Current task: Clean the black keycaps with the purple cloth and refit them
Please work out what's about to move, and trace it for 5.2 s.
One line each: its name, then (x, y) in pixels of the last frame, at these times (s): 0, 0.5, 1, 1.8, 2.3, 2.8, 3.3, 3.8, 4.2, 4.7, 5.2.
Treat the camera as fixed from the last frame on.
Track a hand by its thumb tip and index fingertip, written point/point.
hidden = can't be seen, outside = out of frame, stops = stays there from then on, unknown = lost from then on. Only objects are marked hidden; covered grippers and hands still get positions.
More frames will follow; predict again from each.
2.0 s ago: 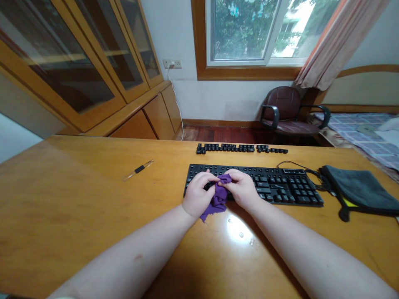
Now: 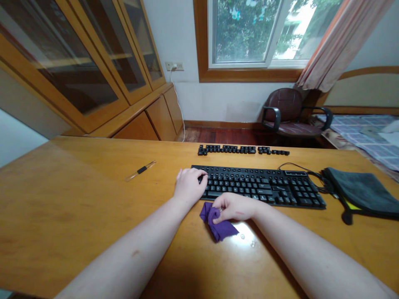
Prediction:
purple cloth: (218, 223) (218, 223) (217, 224) (218, 223) (221, 196) (218, 196) stops
black keycap: (204, 153) (204, 153) (204, 153) (206, 153) (216, 160) (220, 174) (220, 178) stops
left hand: (205, 176)/(207, 176) (203, 174)/(200, 159) (201, 172)/(198, 159) (207, 156)/(207, 154) (215, 165)/(214, 162) (216, 179)/(221, 171) (217, 180)/(220, 176) (216, 178)/(219, 173) (216, 178)/(218, 176) (217, 179)/(220, 177) (217, 179)/(220, 173)
right hand: (215, 226)/(212, 224) (214, 225)/(214, 224) (213, 225)/(213, 224) (213, 225)/(213, 224) (227, 178)/(223, 176) (223, 178)/(220, 176) (223, 178)/(224, 177) (230, 176)/(223, 174) (222, 182)/(220, 175) (224, 180)/(223, 178) (225, 179)/(224, 176)

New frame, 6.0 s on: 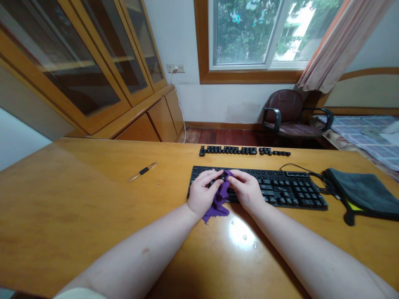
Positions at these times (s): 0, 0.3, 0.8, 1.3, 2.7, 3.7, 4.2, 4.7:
black keycap: (223, 176) (223, 177) (223, 180) (222, 180) (225, 178) (225, 179) (223, 176) (214, 169)
left hand: (220, 181)/(222, 173) (222, 181)/(218, 176) (224, 184)/(218, 182) (223, 183)/(218, 179) (222, 182)/(226, 175) (221, 181)/(226, 175) (220, 180)/(225, 173) (215, 171)/(213, 166)
right hand: (228, 179)/(225, 174) (226, 181)/(224, 177) (226, 182)/(225, 181) (226, 180)/(225, 178) (228, 179)/(234, 176) (226, 179)/(229, 174) (228, 179)/(231, 173) (228, 177)/(227, 171)

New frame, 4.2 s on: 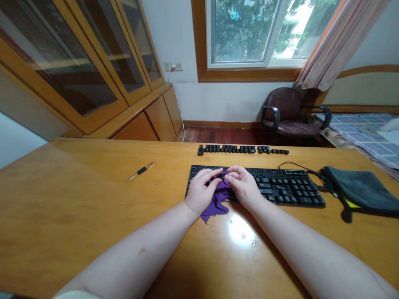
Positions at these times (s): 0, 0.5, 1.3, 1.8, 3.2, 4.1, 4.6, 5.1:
purple cloth: (217, 199) (216, 198) (214, 205) (214, 205) (213, 205) (211, 208) (212, 207) (217, 196)
black keycap: (221, 175) (212, 168) (200, 175) (201, 175) hidden hidden hidden hidden
black keycap: (200, 154) (200, 154) (200, 154) (200, 154) (200, 154) (200, 153) (196, 152) (211, 175)
left hand: (219, 179)/(223, 171) (213, 170)/(211, 165) (199, 177)/(203, 173) (200, 177)/(203, 175) (200, 176)/(202, 161) (198, 156)/(200, 150) (200, 154)/(199, 152) (211, 179)/(211, 171)
right hand: (226, 177)/(229, 172) (226, 176)/(226, 170) (215, 192)/(212, 189) (215, 192)/(212, 189) (213, 194)/(210, 191) (212, 201)/(207, 199) (211, 204)/(207, 199) (230, 171)/(230, 167)

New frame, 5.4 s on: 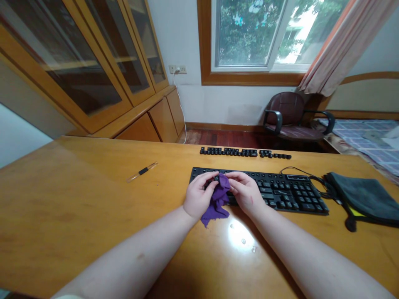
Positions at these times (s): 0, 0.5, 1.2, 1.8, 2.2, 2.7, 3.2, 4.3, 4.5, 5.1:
left hand: (215, 182)/(217, 174) (214, 181)/(217, 173) (216, 183)/(219, 172) (219, 183)/(219, 171) (215, 180)/(211, 169) (218, 182)/(217, 174) (219, 184)/(220, 176) (222, 186)/(219, 172) (219, 183)/(219, 172) (221, 187)/(223, 180)
right hand: (228, 181)/(227, 176) (224, 183)/(222, 179) (220, 188)/(223, 184) (222, 188)/(224, 186) (225, 182)/(225, 180) (225, 184)/(223, 182) (223, 187)/(221, 180) (225, 182)/(224, 182) (232, 176)/(226, 179) (223, 186)/(225, 181)

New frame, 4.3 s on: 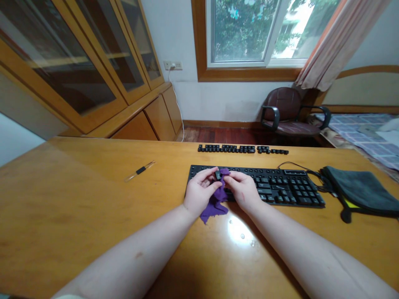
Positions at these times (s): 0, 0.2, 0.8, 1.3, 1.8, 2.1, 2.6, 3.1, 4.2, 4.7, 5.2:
black keycap: (218, 175) (218, 174) (220, 180) (221, 180) (222, 179) (223, 180) (223, 178) (196, 165) (192, 173) (192, 171) hidden
left hand: (221, 183)/(217, 169) (217, 180)/(217, 169) (220, 184)/(221, 176) (219, 183)/(223, 176) (219, 184)/(225, 175) (224, 186)/(224, 177) (220, 182)/(219, 177) (196, 166)/(200, 164) (192, 176)/(195, 175) (195, 172)/(196, 164) (196, 174)/(198, 160)
right hand: (223, 179)/(222, 179) (230, 173)/(224, 176) (221, 183)/(223, 178) (223, 179)/(228, 181) (224, 177)/(230, 180) (225, 177)/(230, 179) stops

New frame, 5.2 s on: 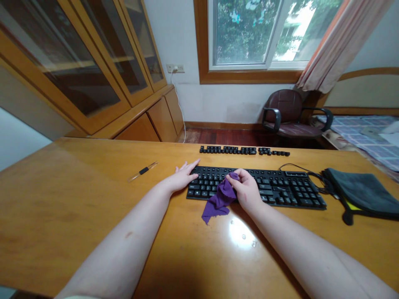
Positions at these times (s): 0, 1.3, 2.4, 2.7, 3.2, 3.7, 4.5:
black keycap: (201, 151) (201, 152) (212, 175) (218, 174) (221, 174) (219, 173) (223, 178)
left hand: (197, 175)/(199, 161) (202, 156)/(200, 150) (213, 176)/(214, 169) (215, 178)/(220, 170) (218, 180)/(221, 171) (217, 178)/(217, 170) (218, 179)/(220, 177)
right hand: (227, 177)/(234, 181) (226, 177)/(234, 181) (232, 172)/(225, 166) (227, 175)/(226, 168) (227, 175)/(224, 174) stops

